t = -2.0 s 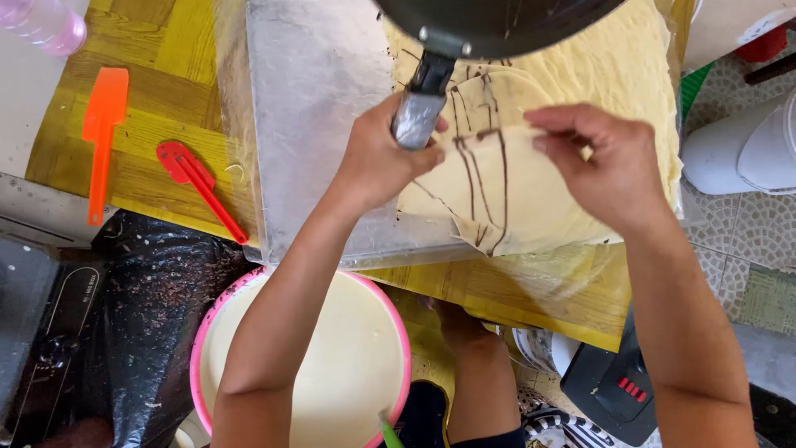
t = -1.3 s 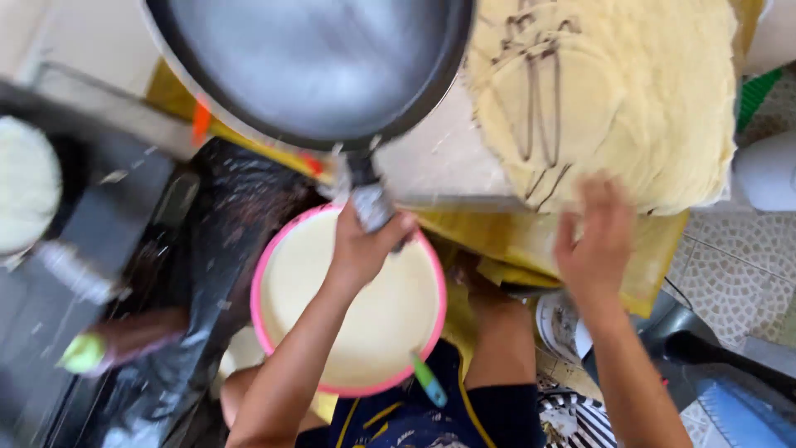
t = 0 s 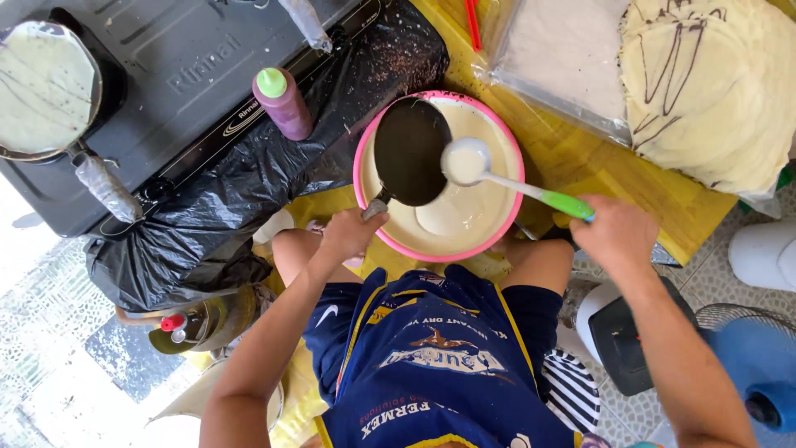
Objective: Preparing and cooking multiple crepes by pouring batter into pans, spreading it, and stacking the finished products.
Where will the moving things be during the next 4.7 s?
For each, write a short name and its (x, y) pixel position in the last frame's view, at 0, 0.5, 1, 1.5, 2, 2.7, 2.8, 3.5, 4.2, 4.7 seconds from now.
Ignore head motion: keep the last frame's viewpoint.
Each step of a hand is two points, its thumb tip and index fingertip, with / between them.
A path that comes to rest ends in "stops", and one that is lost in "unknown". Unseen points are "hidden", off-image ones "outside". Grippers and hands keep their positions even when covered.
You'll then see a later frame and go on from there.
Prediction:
black frying pan with taped handle: (412, 152) (397, 131) (421, 117) (463, 165) (474, 168) (435, 154) (424, 146) (448, 161) (445, 190) (225, 90)
black frying pan with taped handle: (37, 90) (37, 90) (37, 90) (37, 90) (37, 90) (37, 90) (37, 90) (37, 90) (37, 90) outside
ladle with green handle: (512, 184) (501, 133) (497, 154) (510, 165) (532, 167) (551, 174) (542, 186) (493, 231) (493, 258) (493, 258)
thin crepe with chocolate lines: (37, 90) (37, 90) (37, 90) (37, 90) (37, 90) (37, 90) (37, 90) (37, 90) (37, 90) outside
left hand: (384, 216)/(366, 240) (380, 196)/(377, 217) (421, 224)/(415, 231) (434, 215)/(416, 230) (434, 261)/(428, 263) (401, 238)/(383, 244) (397, 239)/(370, 241) (377, 218)/(363, 225) (420, 277)/(419, 273) (244, 225)/(254, 232)
right hand: (583, 222)/(586, 204) (559, 193)/(557, 165) (565, 210)/(561, 184) (553, 225)/(561, 202) (577, 236)/(585, 208) (591, 239)/(599, 217) (581, 243)/(588, 226) (517, 261)/(511, 240) (317, 226)/(313, 232) outside

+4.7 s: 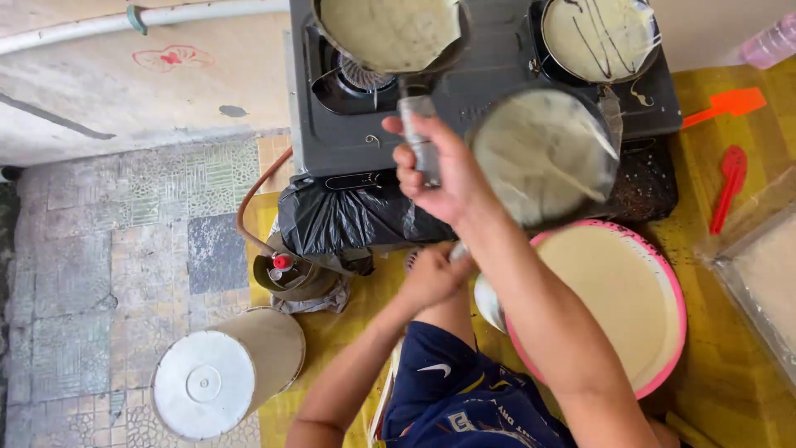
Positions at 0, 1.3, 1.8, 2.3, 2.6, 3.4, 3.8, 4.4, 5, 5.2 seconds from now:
black frying pan with taped handle: (544, 158) hidden (402, 80) stops
black frying pan with taped handle: (391, 15) outside (562, 186) (429, 243) (570, 314) (555, 270) (395, 232) (588, 299) (615, 285) (621, 287)
ladle with green handle: (648, 435) (648, 435) (648, 435) (648, 435) (648, 435) (648, 435) (659, 415) (675, 388) (739, 408) (742, 389)
squeeze bottle of chocolate with green cap: (593, 199) (593, 199) (586, 205) (580, 211) (660, 410) (716, 317) (552, 198) stops
thin crepe with chocolate lines: (391, 17) hidden outside stops
left hand: (471, 262)/(466, 267) (377, 259)/(388, 298) (592, 373)/(581, 341) (434, 375)/(424, 382) (519, 397)/(501, 399) (505, 371)/(495, 375) (408, 377)/(405, 363) (531, 358)/(496, 350) (555, 320)/(528, 325) (563, 315)/(540, 326)
right hand: (419, 122)/(393, 126) outside (592, 339)/(551, 342) (548, 208)/(584, 198) (614, 406)/(621, 350) (674, 314)/(724, 282) (508, 216)/(570, 180) (673, 399)/(671, 399) outside/(759, 445) (737, 447)/(752, 421)

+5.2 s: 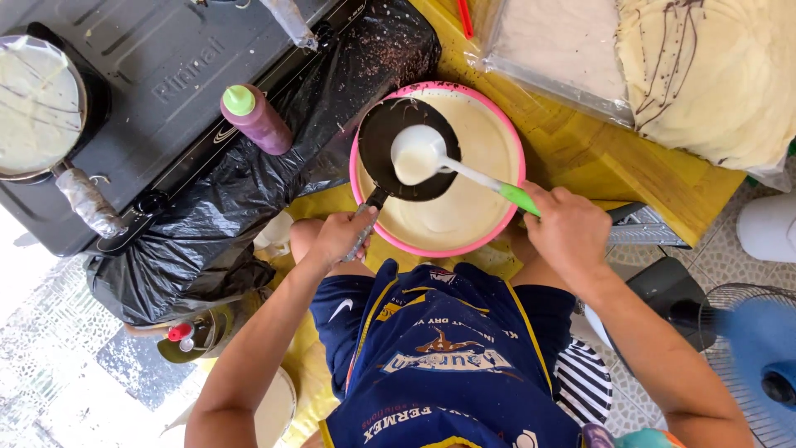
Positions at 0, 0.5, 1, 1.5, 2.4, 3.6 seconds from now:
black frying pan with taped handle: (408, 149) (392, 147) (435, 137) (455, 171) (439, 159) (417, 134)
ladle with green handle: (475, 175) (477, 133) (468, 167) (494, 164) (541, 166) (487, 232)
left hand: (373, 209)/(369, 232) (368, 225)/(380, 248) (409, 215)/(413, 239) (410, 247)/(396, 261) (394, 248)/(382, 258) (372, 221)/(354, 223)
right hand: (534, 214)/(527, 188) (534, 176)/(526, 154) (535, 214)/(520, 188) (528, 217)/(533, 194) (582, 225)/(593, 201) (485, 242)/(506, 228)

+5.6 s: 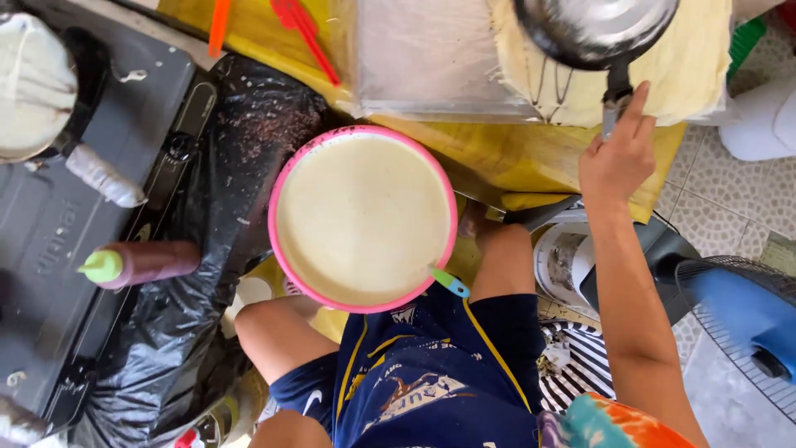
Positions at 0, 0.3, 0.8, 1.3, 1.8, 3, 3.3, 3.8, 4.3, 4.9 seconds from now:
black frying pan with taped handle: (597, 12) (347, 96) outside (318, 278) (390, 268) (295, 269) (348, 246) (333, 227) (309, 216) (321, 187)
ladle with green handle: (440, 275) (440, 275) (440, 275) (440, 275) (440, 275) (459, 254) (463, 227) (469, 213) (402, 219) (401, 242)
squeeze bottle of chocolate with green cap: (141, 263) (141, 263) (167, 264) (381, 323) (466, 313) (169, 263) stops
left hand: outside/(643, 251) (373, 313)/(341, 257) outside (349, 377)/(344, 391) (398, 369)/(390, 379) (322, 375)/(320, 384) (343, 335)/(332, 356) (324, 307)/(306, 322) (318, 288)/(324, 310) (365, 285)/(373, 297)
right hand: (607, 142)/(646, 87) (445, 231)/(429, 242) (204, 283)/(200, 207) (392, 333)/(377, 277) (453, 322)/(463, 264) (464, 259)/(470, 253) (477, 233)/(476, 233) (531, 243)/(528, 219) (483, 255)/(457, 236) (494, 283)/(468, 262)

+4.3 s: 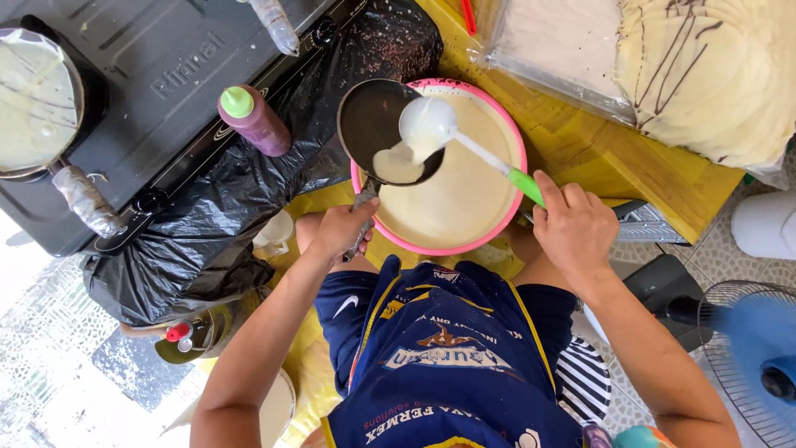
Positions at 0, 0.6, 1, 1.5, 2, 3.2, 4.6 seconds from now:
black frying pan with taped handle: (25, 102) (25, 102) (25, 102) (25, 102) (25, 102) (25, 102) (723, 104)
black frying pan with taped handle: (391, 132) (409, 107) (450, 160) (468, 157) (421, 156) (406, 167) hidden
ladle with green handle: (483, 154) (487, 164) (492, 160) (517, 162) (525, 188) hidden (487, 261)
thin crepe with chocolate lines: (25, 102) (25, 102) (25, 102) (25, 102) (25, 102) (25, 102) (720, 103)
left hand: (375, 201)/(370, 226) (417, 214)/(418, 229) (424, 213)/(413, 235) (428, 252)/(417, 265) (376, 240)/(352, 246) (382, 251)/(373, 248) unknown
right hand: (552, 201)/(538, 174) (565, 219)/(554, 188) (543, 215)/(548, 187) (573, 224)/(575, 195) (568, 232)/(572, 208) (248, 249)/(241, 232) (639, 223)/(641, 222)

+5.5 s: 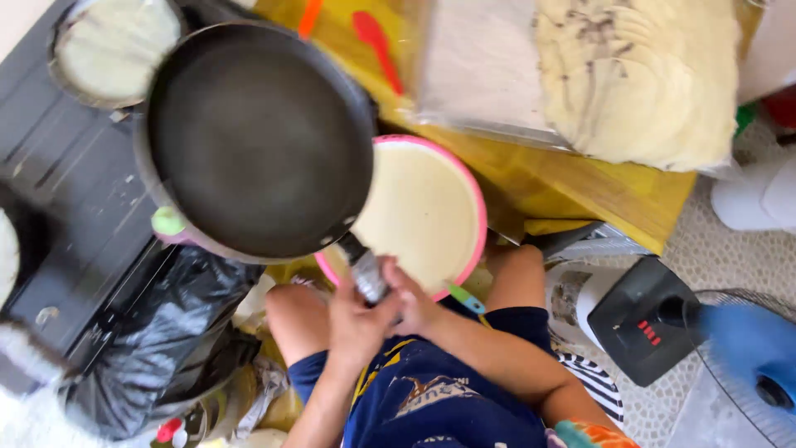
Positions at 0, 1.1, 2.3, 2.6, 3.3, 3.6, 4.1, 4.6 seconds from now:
black frying pan with taped handle: (259, 139) (336, 282) (104, 195) (137, 128) stops
squeeze bottle of chocolate with green cap: (182, 233) (390, 247) (258, 170) (271, 156) stops
thin crepe with chocolate lines: (597, 100) (597, 100) (597, 100) (597, 100) (585, 132) (608, 135) (590, 111) (590, 111)
left hand: (402, 309)/(380, 260) (373, 358)/(366, 371) (162, 276)/(204, 278) (324, 302)/(331, 285) (562, 115)/(559, 102) (596, 109)/(588, 103) (568, 103)/(566, 74) (189, 248)/(120, 256)
right hand: (396, 266)/(369, 273) (395, 269)/(391, 220) (252, 211)/(288, 140) (515, 155)/(517, 151) (611, 113)/(614, 110) (641, 122)/(647, 108) (626, 120)/(635, 97) (491, 257)/(495, 244)

